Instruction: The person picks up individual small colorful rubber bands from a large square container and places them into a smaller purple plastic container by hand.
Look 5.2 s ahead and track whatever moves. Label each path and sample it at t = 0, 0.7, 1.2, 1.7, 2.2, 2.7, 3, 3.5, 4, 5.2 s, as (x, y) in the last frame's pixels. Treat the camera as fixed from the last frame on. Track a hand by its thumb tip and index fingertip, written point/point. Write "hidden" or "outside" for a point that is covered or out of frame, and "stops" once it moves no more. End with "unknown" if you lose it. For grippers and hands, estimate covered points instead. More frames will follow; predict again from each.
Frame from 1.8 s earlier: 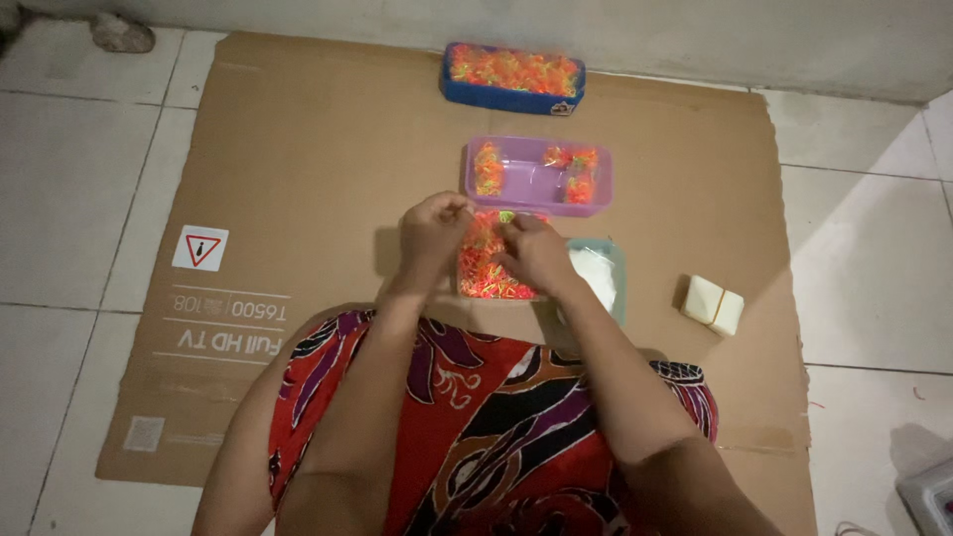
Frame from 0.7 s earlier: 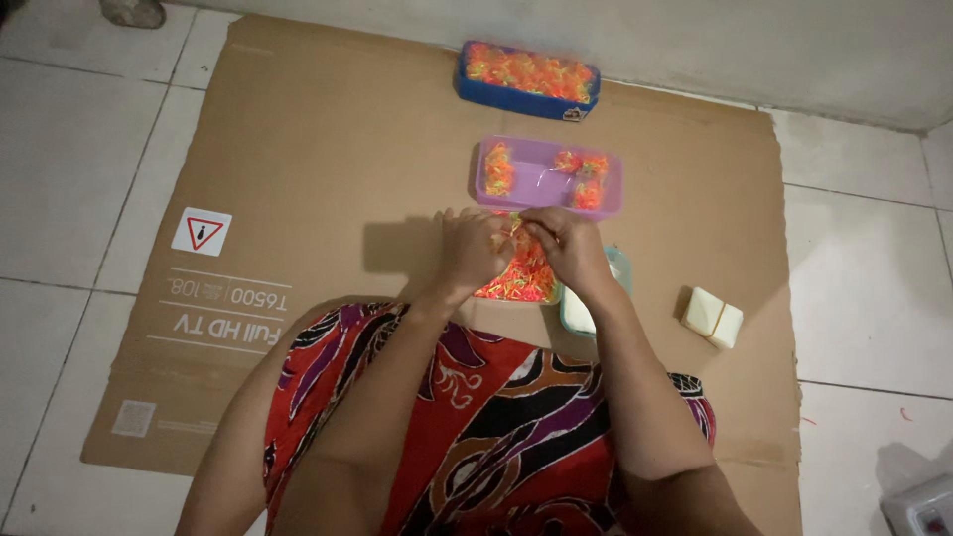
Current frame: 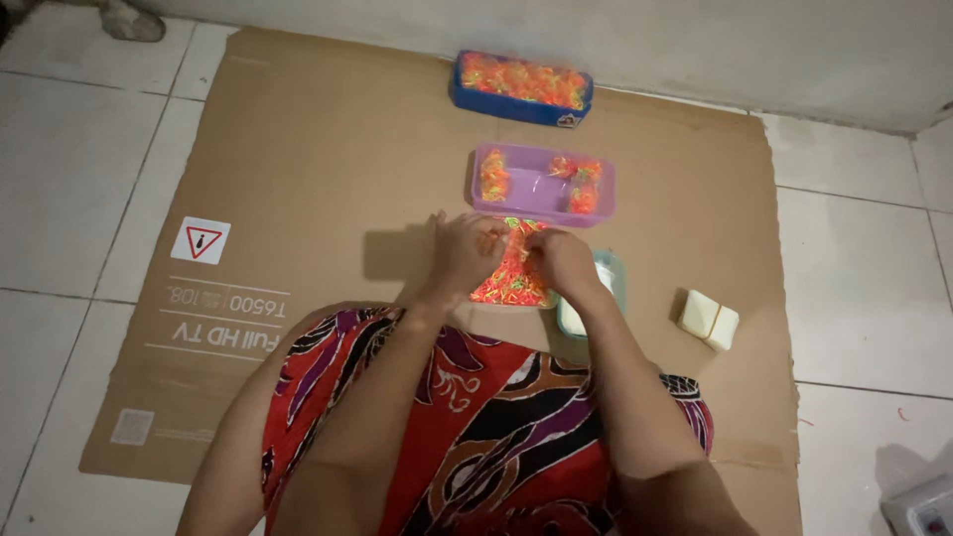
small clear plastic bag of rubber bands: (496, 241) (509, 244) (507, 241) (509, 245) (492, 238) (507, 243) (505, 242) (508, 241) (517, 240) (499, 234)
left hand: (502, 244)/(507, 237) (509, 246)/(512, 238) (496, 243)/(512, 239) (508, 251)/(514, 245) (500, 238)/(504, 232) (514, 249)/(517, 242) (505, 251)/(510, 242) (510, 251)/(520, 222) (525, 269)/(519, 230) (501, 248)/(494, 231)
right hand: (532, 259)/(527, 254) (537, 236)/(527, 231) (526, 255)/(527, 251) (530, 259)/(527, 258) (529, 280)/(525, 266) (540, 243)/(532, 232) (524, 233)/(517, 225) (531, 244)/(528, 238) (529, 212)/(523, 223) (536, 235)/(536, 228)

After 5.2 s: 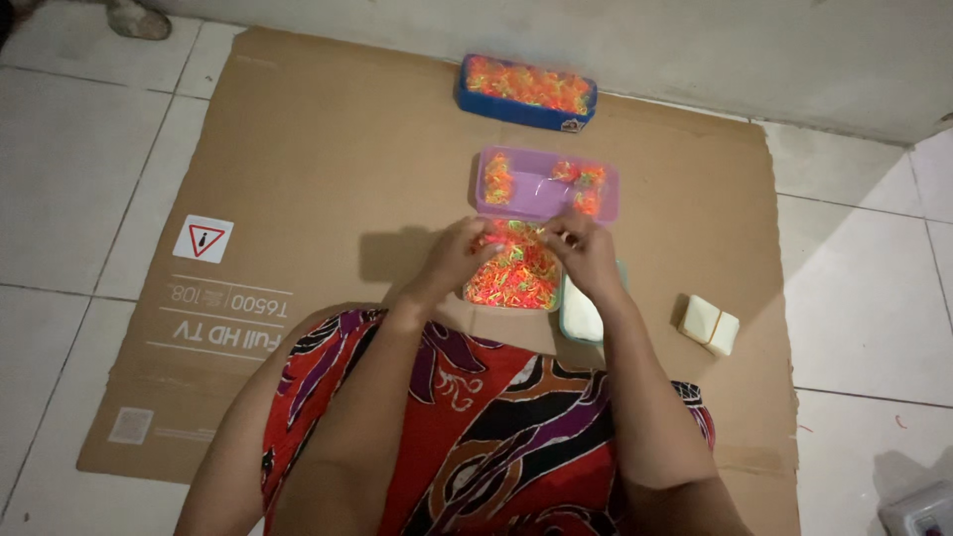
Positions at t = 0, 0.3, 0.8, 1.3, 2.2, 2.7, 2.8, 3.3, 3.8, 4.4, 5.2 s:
small clear plastic bag of rubber bands: (503, 238) (514, 246) (517, 249) (499, 231) (520, 245) (504, 238) (500, 237) (518, 243) (519, 244) (510, 237) (507, 178)
left hand: (505, 252)/(499, 236) (519, 270)/(518, 253) (524, 272)/(520, 254) (510, 241)/(507, 220) (520, 266)/(520, 245) (521, 255)/(516, 234) (516, 252)/(510, 235) (517, 269)/(519, 249) (522, 262)/(521, 246) (529, 255)/(517, 228) (502, 187)/(506, 182)
right hand: (540, 240)/(540, 232) (535, 244)/(534, 235) (532, 234)/(521, 236) (519, 275)/(523, 263) (540, 225)/(536, 227) (519, 269)/(525, 260) (526, 263)/(532, 260) (534, 232)/(539, 224) (532, 240)/(532, 244) (538, 245)/(538, 234) (583, 216)/(580, 211)

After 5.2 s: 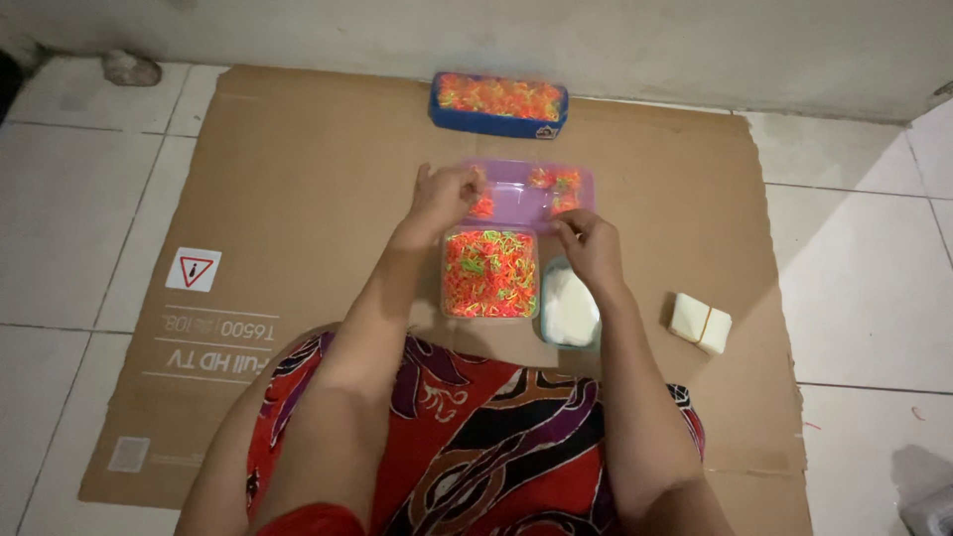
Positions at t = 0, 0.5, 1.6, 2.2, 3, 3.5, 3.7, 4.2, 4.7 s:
small clear plastic bag for rubber bands: hidden hidden (550, 246) (486, 278) (488, 292) (488, 296) (491, 299) (491, 296) (486, 276)
left hand: (475, 200)/(478, 195) (470, 208)/(471, 205) (471, 268)/(470, 258) (482, 261)/(471, 220) (491, 277)/(485, 262) (489, 285)/(486, 278) (490, 284)/(489, 277) (495, 283)/(491, 274) (489, 271)/(487, 272)
right hand: (554, 223)/(552, 218) (584, 216)/(583, 216) (564, 240)/(566, 230) (490, 266)/(490, 255) (494, 279)/(494, 284) (484, 290)/(481, 277) (489, 289)/(487, 271) (492, 293)/(488, 287) (489, 289)/(484, 287)

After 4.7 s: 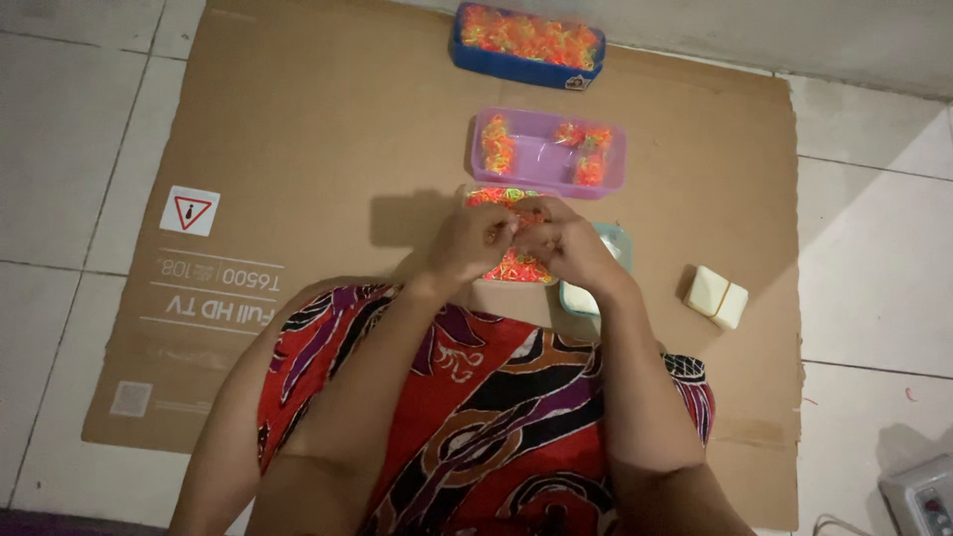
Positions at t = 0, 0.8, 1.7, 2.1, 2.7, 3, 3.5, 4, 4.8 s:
small clear plastic bag for rubber bands: (517, 238) (502, 237) (505, 235) (507, 234) (508, 236) (504, 234) (508, 232) (482, 218) (474, 215)
left hand: (520, 233)/(517, 233) (504, 233)/(513, 223) (504, 241)/(509, 231) (502, 241)/(507, 240) (506, 243)/(509, 234) (501, 239)/(509, 233) (505, 225)/(511, 226) (495, 223)/(503, 215) (489, 215)/(498, 208)
right hand: (519, 252)/(514, 249) (523, 238)/(520, 228) (531, 245)/(518, 238) (528, 247)/(527, 232) (523, 235)/(523, 230) (530, 244)/(517, 237) (519, 239)/(520, 230) (551, 155)/(552, 155) (581, 153)/(585, 159)

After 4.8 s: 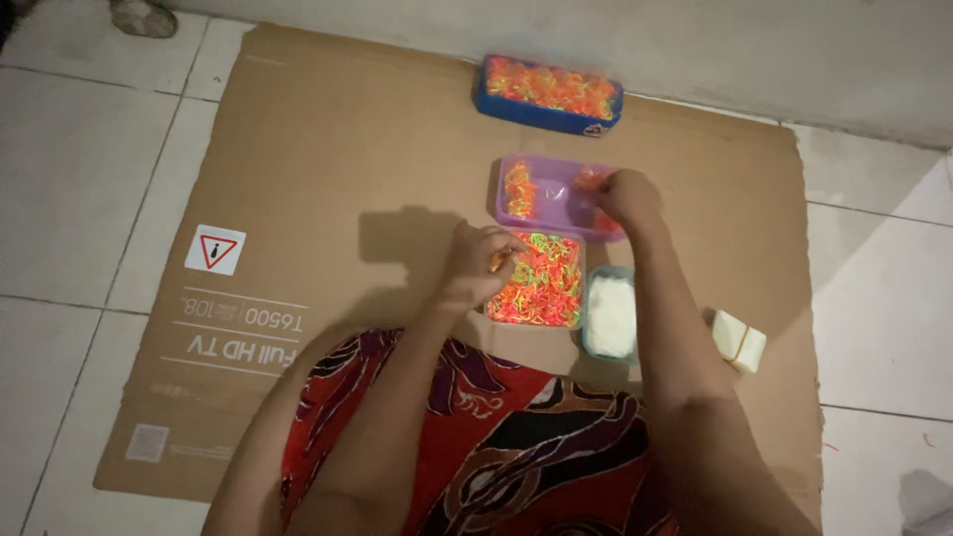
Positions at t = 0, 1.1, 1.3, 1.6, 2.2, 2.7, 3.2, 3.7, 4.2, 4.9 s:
small clear plastic bag for rubber bands: (502, 261) (504, 262) (499, 261) (505, 265) (525, 270) (534, 279) (534, 277) (530, 268) (514, 268) (525, 272)
left hand: (517, 261)/(527, 255) (512, 257)/(522, 250) (510, 263)/(518, 251) (517, 274)/(529, 263) (531, 273)/(535, 266) (530, 278)/(539, 277) (547, 271)/(550, 268) (527, 256)/(530, 254) (519, 261)/(526, 259) (527, 274)/(534, 261)
right hand: (599, 197)/(602, 201) (560, 195)/(561, 196) (560, 183)/(565, 186) (551, 225)/(547, 221) (550, 288)/(544, 277) (545, 283)/(549, 276) (551, 294)/(553, 291) (563, 258)/(559, 241) (551, 265)/(547, 257) (549, 264)/(535, 251)

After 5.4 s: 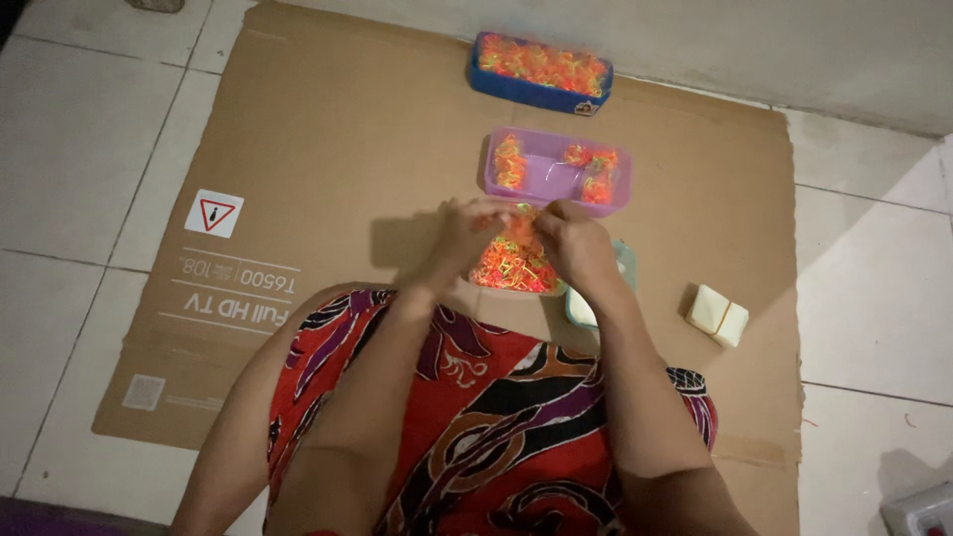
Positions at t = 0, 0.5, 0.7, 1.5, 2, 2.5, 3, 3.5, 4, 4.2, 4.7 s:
small clear plastic bag for rubber bands: (518, 229) (534, 233) (535, 232) (530, 236) (527, 237) (515, 231) (503, 228) (521, 237) (521, 233) (513, 227) (481, 203)
left hand: (511, 223)/(519, 217) (447, 214)/(454, 222) (449, 207)/(457, 222) (525, 235)/(523, 232) (523, 234)/(522, 234) (515, 227)/(514, 221) (507, 226)/(509, 219) (514, 242)/(522, 236) (514, 245)/(522, 195) (520, 252)/(526, 214) (501, 215)/(494, 207)
right hand: (543, 236)/(538, 230) (548, 247)/(543, 239) (549, 243)/(544, 233) (547, 248)/(544, 244) (544, 242)/(542, 239) (541, 238)/(539, 227) (549, 244)/(544, 233) (536, 232)/(528, 211) (541, 238)/(539, 230) (538, 219)/(538, 203) (520, 242)/(523, 232)

